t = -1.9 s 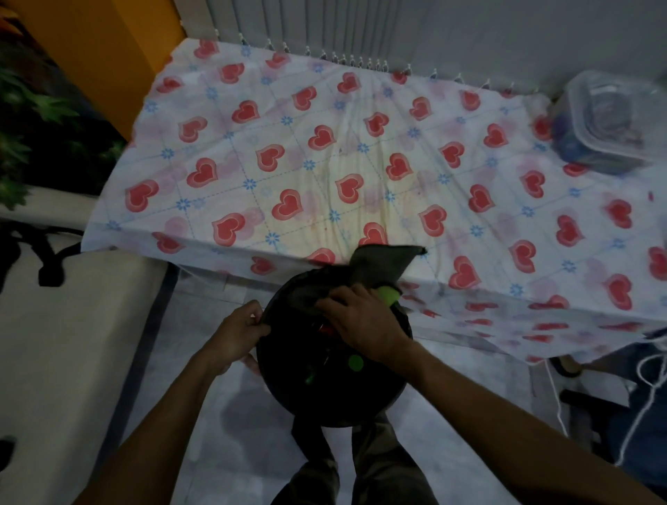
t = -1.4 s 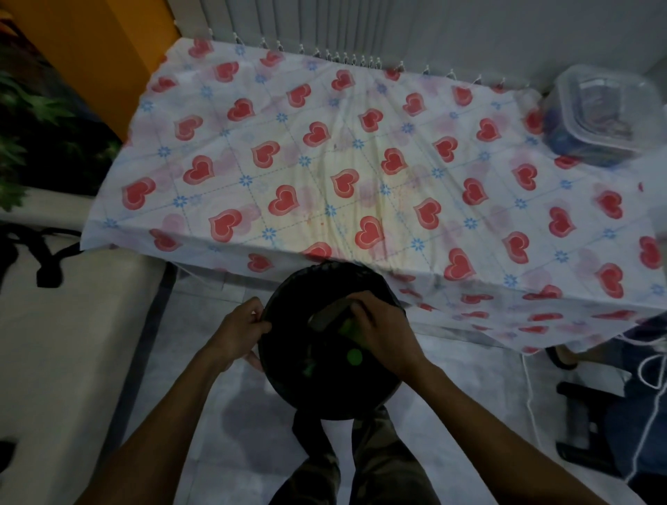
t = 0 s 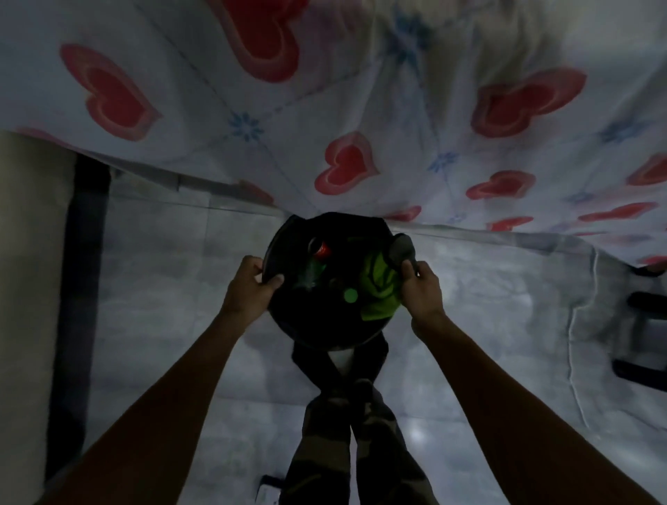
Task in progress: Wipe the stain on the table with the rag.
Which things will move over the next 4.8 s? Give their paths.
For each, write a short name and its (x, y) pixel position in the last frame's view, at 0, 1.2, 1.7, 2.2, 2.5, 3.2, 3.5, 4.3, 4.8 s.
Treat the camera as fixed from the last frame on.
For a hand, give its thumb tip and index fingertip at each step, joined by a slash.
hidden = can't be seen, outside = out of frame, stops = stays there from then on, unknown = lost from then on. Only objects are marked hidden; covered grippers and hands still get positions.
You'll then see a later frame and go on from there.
green and dark gray rag: (382, 279) (430, 253) hidden hidden hidden outside outside (632, 39) outside
round black trash bin: (333, 281) (320, 251) stops
left hand: (285, 274)/(267, 271) (305, 230)/(286, 196) unknown
right hand: (404, 259)/(397, 271) (463, 231)/(444, 261) unknown

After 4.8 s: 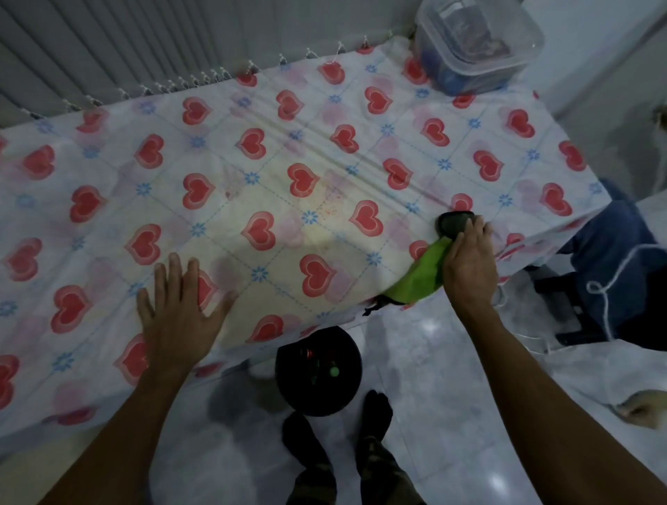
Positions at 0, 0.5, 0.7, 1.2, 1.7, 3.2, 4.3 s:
green and dark gray rag: (428, 267) (298, 247) (289, 250) (344, 230) (430, 257) (271, 292) (409, 262)
left hand: (232, 292)/(188, 260) (241, 258)/(222, 234) (245, 263)/(222, 240) (237, 244)/(211, 225) (238, 246)/(211, 225) (219, 253)/(189, 237) (223, 251)/(190, 235)
right hand: (460, 235)/(470, 222) (217, 225)/(224, 194) (210, 234)/(212, 214) (327, 184)/(336, 160) (434, 224)/(455, 201) (232, 228)/(229, 206) (430, 231)/(435, 201)

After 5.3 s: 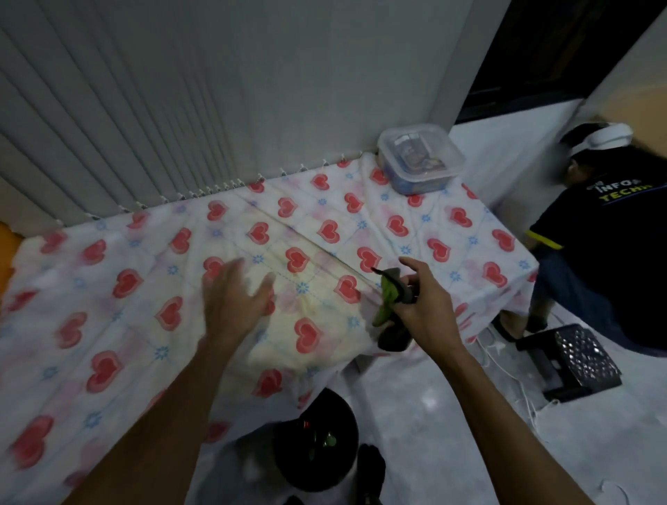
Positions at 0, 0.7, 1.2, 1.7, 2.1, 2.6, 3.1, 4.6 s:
green and dark gray rag: (392, 307) (207, 147) (95, 6) (36, 74) (110, 154) (228, 132) (261, 145) (287, 250)
left hand: (273, 277)/(246, 263) outside unknown
right hand: (392, 305)/(399, 262) (226, 9)/outside (108, 41)/(178, 38) (116, 155)/(140, 147) (271, 9)/(283, 8) (320, 38)/(325, 39) (331, 93)/(335, 92) (343, 257)/(345, 248)

